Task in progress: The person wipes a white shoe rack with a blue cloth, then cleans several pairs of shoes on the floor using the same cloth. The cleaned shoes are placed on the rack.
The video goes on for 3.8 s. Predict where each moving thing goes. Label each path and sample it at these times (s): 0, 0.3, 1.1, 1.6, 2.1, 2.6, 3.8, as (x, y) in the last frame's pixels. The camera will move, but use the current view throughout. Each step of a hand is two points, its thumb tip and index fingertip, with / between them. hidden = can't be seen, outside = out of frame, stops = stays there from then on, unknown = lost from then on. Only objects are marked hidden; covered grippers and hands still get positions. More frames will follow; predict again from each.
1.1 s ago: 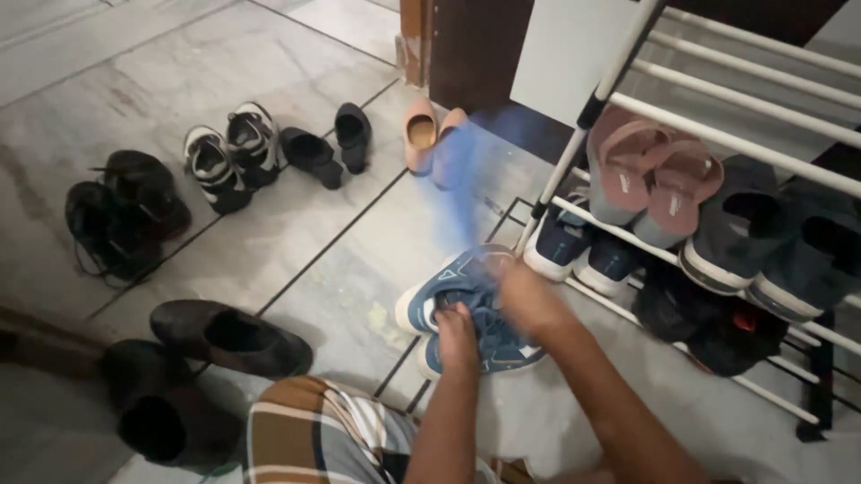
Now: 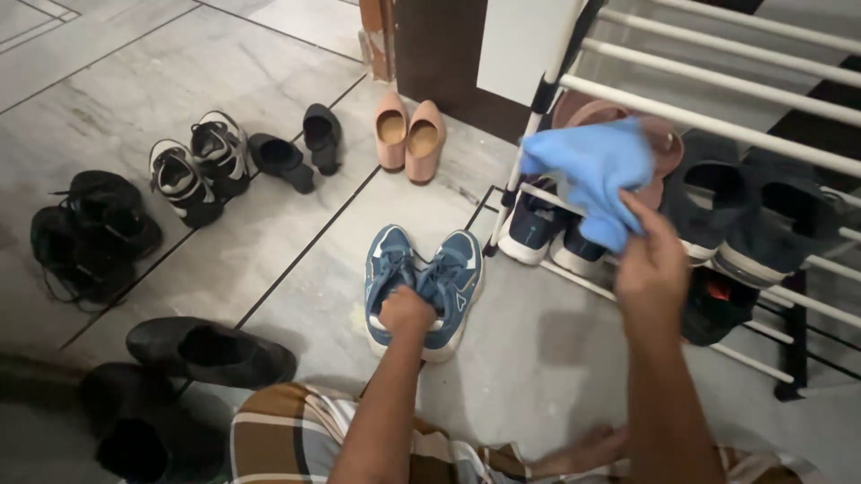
blue cloth: (595, 172) (481, 282) (521, 314) stops
blue sneaker with white sole: (389, 282) (394, 281) (384, 286) (390, 293) (482, 271) (599, 306) outside
blue sneaker with white sole: (451, 288) (446, 289) (439, 292) (443, 306) (551, 297) (691, 368) outside
left hand: (426, 304)/(407, 296) (428, 306)/(404, 301) (392, 341)/(380, 311) (410, 331)/(410, 316) (481, 335)/(488, 323) (585, 397)/(591, 371) outside
right hand: (633, 245)/(622, 211) (508, 310)/(503, 284) (417, 355)/(415, 340) (426, 360)/(425, 352) (525, 360)/(527, 343) (633, 431)/(643, 417) outside

